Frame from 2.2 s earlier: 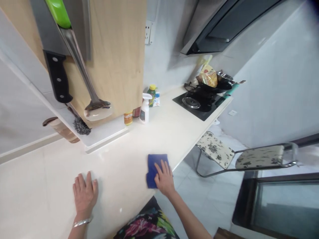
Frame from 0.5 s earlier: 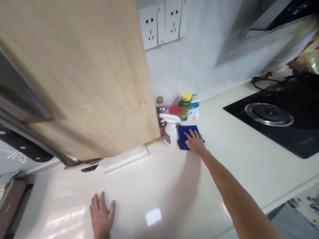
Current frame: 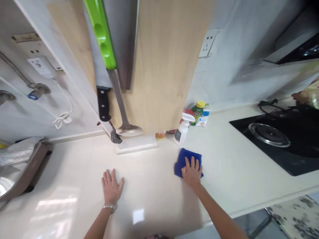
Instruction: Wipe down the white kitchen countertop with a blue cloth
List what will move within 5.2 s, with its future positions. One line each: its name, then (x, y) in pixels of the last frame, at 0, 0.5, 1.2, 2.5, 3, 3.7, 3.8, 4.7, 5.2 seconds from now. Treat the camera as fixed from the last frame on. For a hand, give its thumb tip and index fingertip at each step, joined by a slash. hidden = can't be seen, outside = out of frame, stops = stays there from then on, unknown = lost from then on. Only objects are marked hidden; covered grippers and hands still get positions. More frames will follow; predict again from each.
blue cloth: (188, 164) (136, 170) (155, 192) (113, 179) (124, 184) (98, 185) (95, 179) (99, 145) (96, 158)
left hand: (121, 178)/(113, 170) (119, 179)/(114, 171) (93, 185)/(88, 179) (90, 187)/(88, 179) (118, 183)/(120, 175) (108, 185)/(106, 174) (106, 178)/(103, 167) (107, 143)/(108, 138) (105, 158)/(104, 151)
right hand: (185, 167)/(187, 157) (132, 177)/(134, 164) (156, 199)/(148, 184) (110, 187)/(108, 174) (161, 207)/(157, 195) (164, 213)/(161, 199) (164, 212)/(161, 199) unknown

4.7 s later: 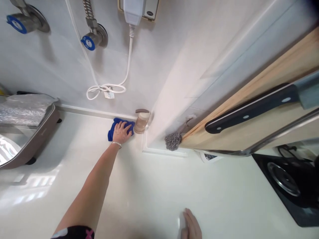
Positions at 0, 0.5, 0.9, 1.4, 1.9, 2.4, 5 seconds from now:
blue cloth: (121, 129) (117, 145) (126, 189) (176, 211) (153, 227) (100, 223) (55, 145)
left hand: (131, 131)/(131, 125) (127, 149)/(127, 139) (138, 194)/(138, 178) (186, 232)/(189, 210) outside/(167, 227) outside/(117, 218) (71, 139)/(58, 135)

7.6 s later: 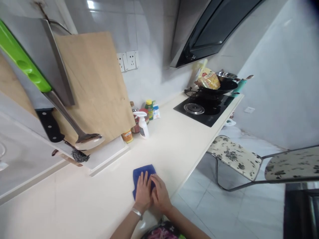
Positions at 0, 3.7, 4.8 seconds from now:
blue cloth: (145, 181) (165, 133) (164, 142)
right hand: (155, 192)/(152, 179) (160, 136)/(161, 131) (164, 146)/(157, 142)

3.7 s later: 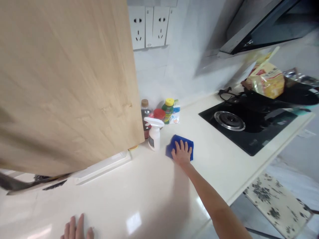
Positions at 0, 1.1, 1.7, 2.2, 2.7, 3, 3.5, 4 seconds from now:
blue cloth: (181, 147) (177, 160) (156, 218) outside outside (51, 226) (50, 190) (53, 181)
right hand: (174, 150)/(176, 142) (176, 166)/(168, 158) (154, 228)/(148, 209) outside outside/(136, 229) outside/(136, 227) unknown

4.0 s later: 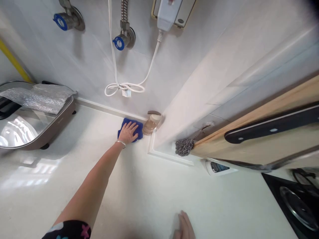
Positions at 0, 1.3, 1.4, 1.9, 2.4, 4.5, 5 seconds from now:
blue cloth: (131, 130) (129, 167) (132, 159) (136, 145) (160, 180) (150, 168) (233, 229)
left hand: (138, 133)/(138, 125) (136, 174)/(139, 160) (139, 165)/(141, 153) (143, 150)/(145, 141) (168, 185)/(163, 171) (160, 167)/(149, 158) outside/(239, 220)
right hand: (178, 228)/(181, 213) (180, 229)/(180, 215) (180, 229)/(180, 215) (178, 228)/(179, 212) outside/(200, 236) unknown

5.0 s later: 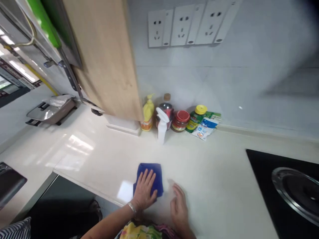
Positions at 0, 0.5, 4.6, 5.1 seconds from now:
blue cloth: (149, 180) (176, 170) (233, 235) (190, 173)
left hand: (155, 192)/(156, 175) (180, 181)/(185, 166) unknown
right hand: (174, 200)/(173, 188) (197, 194)/(193, 183) (218, 223)/(233, 218) (180, 172)/(188, 164)

